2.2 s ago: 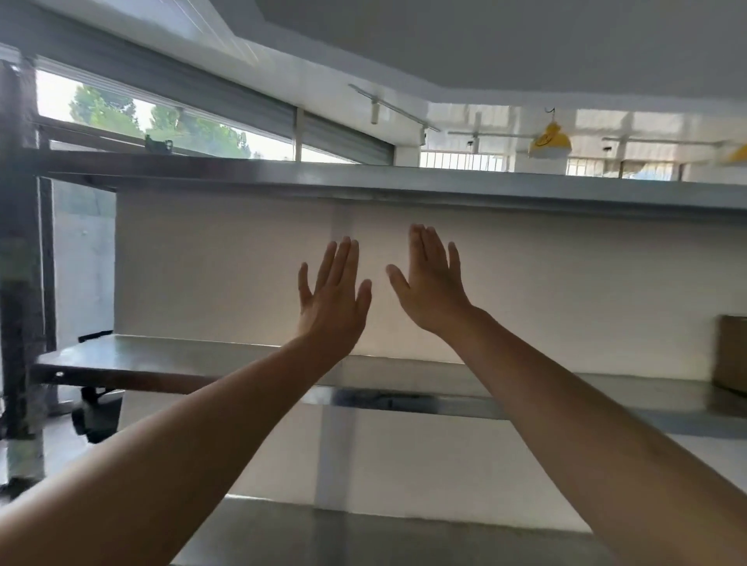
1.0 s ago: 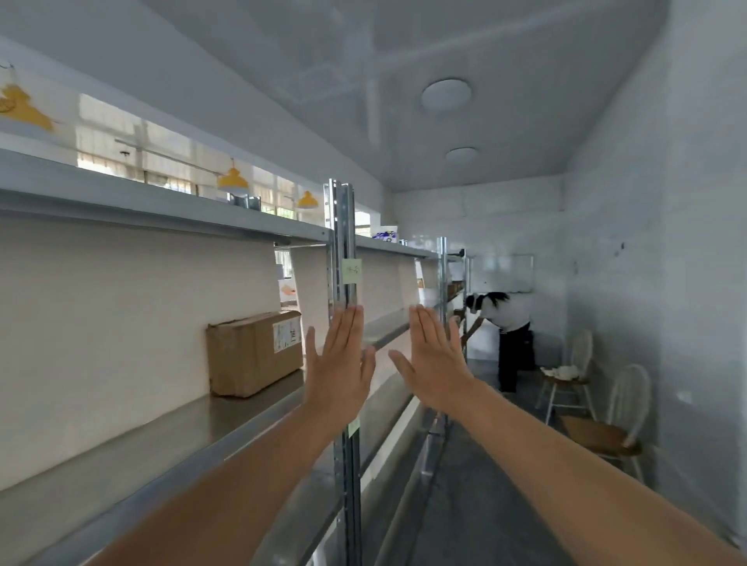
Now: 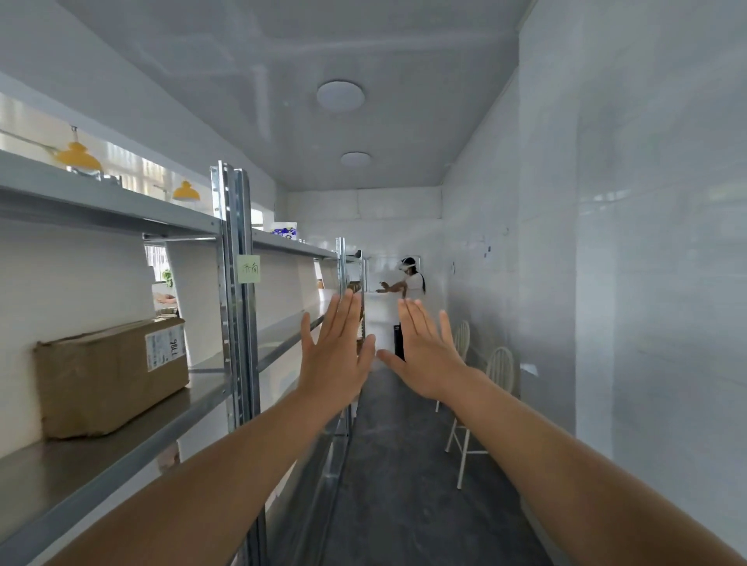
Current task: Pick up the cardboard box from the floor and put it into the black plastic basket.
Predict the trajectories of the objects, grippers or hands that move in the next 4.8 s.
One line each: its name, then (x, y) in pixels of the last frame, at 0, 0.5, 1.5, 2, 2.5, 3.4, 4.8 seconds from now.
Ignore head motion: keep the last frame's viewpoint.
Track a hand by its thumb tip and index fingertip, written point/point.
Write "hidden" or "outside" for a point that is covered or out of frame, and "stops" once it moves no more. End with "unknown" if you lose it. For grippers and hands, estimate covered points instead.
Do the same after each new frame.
left hand: (368, 331)/(354, 290) (417, 306)/(403, 274) (374, 312)/(364, 288) (360, 325)/(351, 301) (370, 311)/(361, 289) (375, 372)/(367, 355) (343, 500)/(339, 488)
right hand: (378, 345)/(404, 297) (423, 325)/(439, 285) (381, 324)/(398, 288) (360, 331)/(378, 296) (378, 321)/(394, 293) (390, 371)/(400, 348) (359, 509)/(374, 495)

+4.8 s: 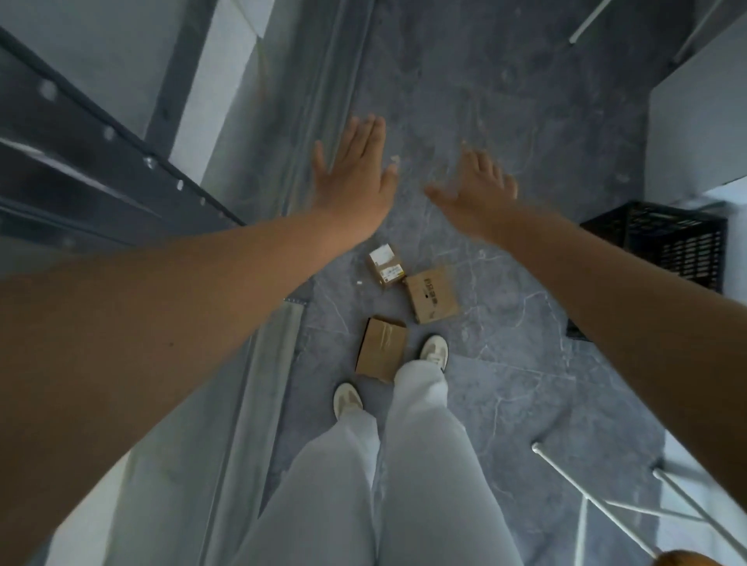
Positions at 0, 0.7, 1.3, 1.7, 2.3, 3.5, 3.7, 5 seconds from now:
small cardboard box with two white labels: (386, 265) (386, 265) (386, 265) (384, 257) (431, 11) hidden hidden hidden
left hand: (388, 161)/(377, 116) (357, 244)/(352, 241) (368, 245)/(366, 246) (363, 254)/(363, 257) outside/(373, 19) unknown
right hand: (426, 183)/(467, 141) (413, 257)/(419, 266) (393, 280)/(388, 282) (391, 274)/(388, 270) (493, 2)/(477, 14) unknown

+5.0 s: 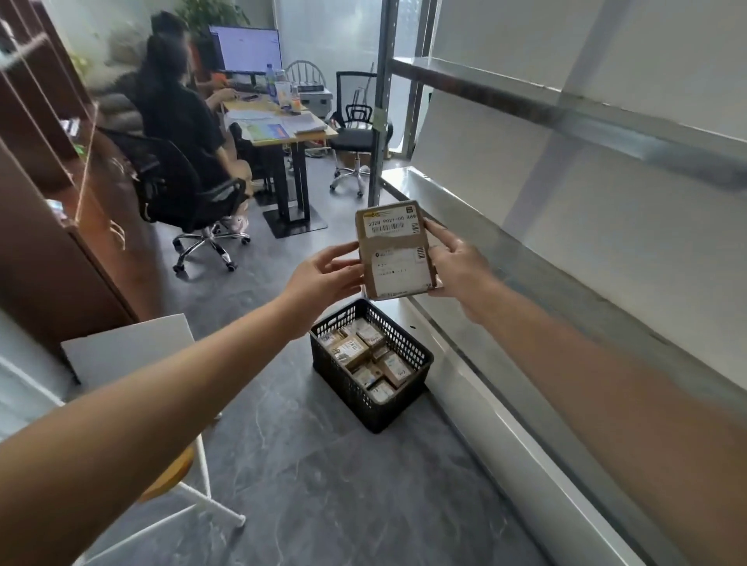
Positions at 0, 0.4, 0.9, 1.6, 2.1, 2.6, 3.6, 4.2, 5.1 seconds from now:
small cardboard box with two white labels: (394, 250) (384, 231) (408, 200) (389, 209) (348, 182) (358, 180) (355, 220) (353, 296) (357, 313)
left hand: (361, 274)/(359, 251) (359, 252)/(353, 231) (408, 224)/(377, 193) (360, 218)/(366, 227) (322, 193)/(323, 193) (335, 193)/(337, 191) (344, 236)/(345, 230) (345, 309)/(347, 304) (352, 317)/(348, 323)
right hand: (433, 244)/(426, 217) (416, 226)/(404, 202) (429, 182)/(425, 187) (414, 191)/(408, 188) (372, 169)/(369, 169) (378, 164)/(376, 165) (369, 212)/(368, 210) (364, 293)/(362, 288) (366, 313)/(365, 307)

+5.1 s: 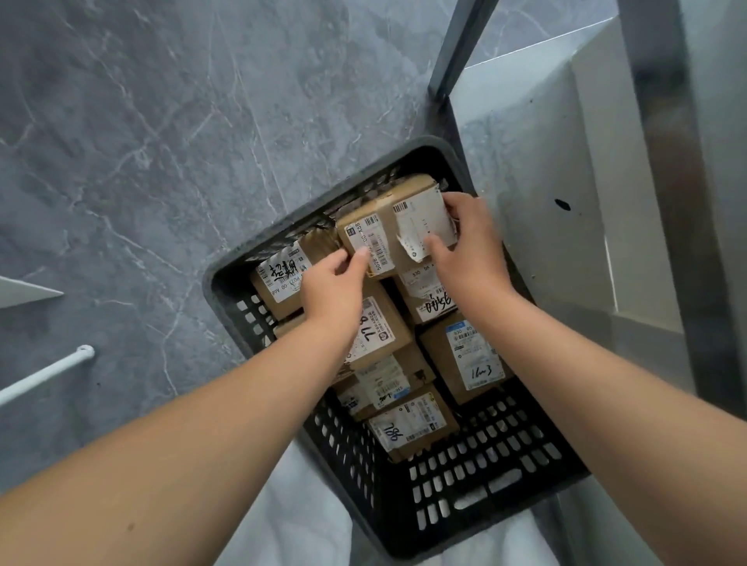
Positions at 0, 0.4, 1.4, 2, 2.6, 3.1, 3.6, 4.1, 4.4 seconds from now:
right hand: (429, 231)/(435, 196) (411, 272)/(412, 210) unknown

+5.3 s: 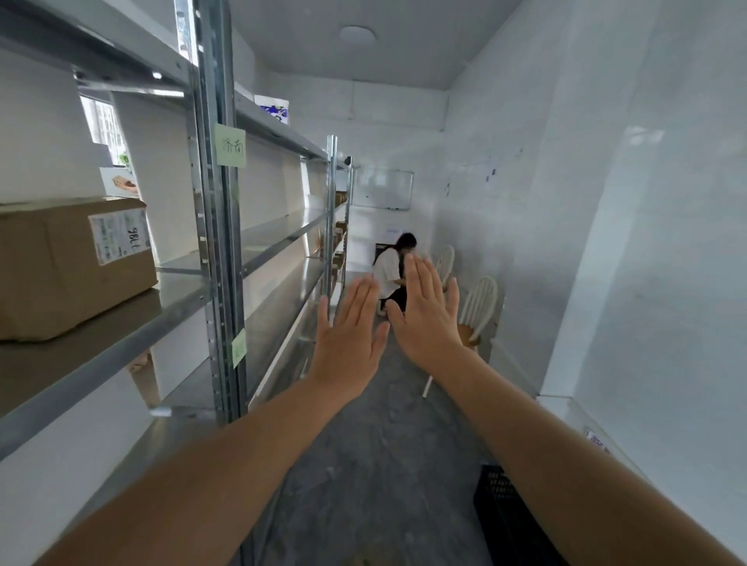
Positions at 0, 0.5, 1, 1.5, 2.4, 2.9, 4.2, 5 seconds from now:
square cardboard box with black print: outside outside outside outside outside outside (375, 480) (380, 294)
left hand: (383, 318)/(373, 280) (408, 287)/(397, 255) (414, 282)/(406, 258) (371, 341)/(363, 320) (346, 417)/(341, 403) (364, 491)/(359, 482) (350, 473)/(354, 480) (354, 289)/(358, 296)
right hand: (392, 296)/(413, 253) (422, 273)/(437, 240) (431, 273)/(442, 249) (395, 332)/(401, 312) (366, 409)/(372, 393) (393, 504)/(400, 495) (396, 470)/(393, 476) (406, 284)/(398, 290)

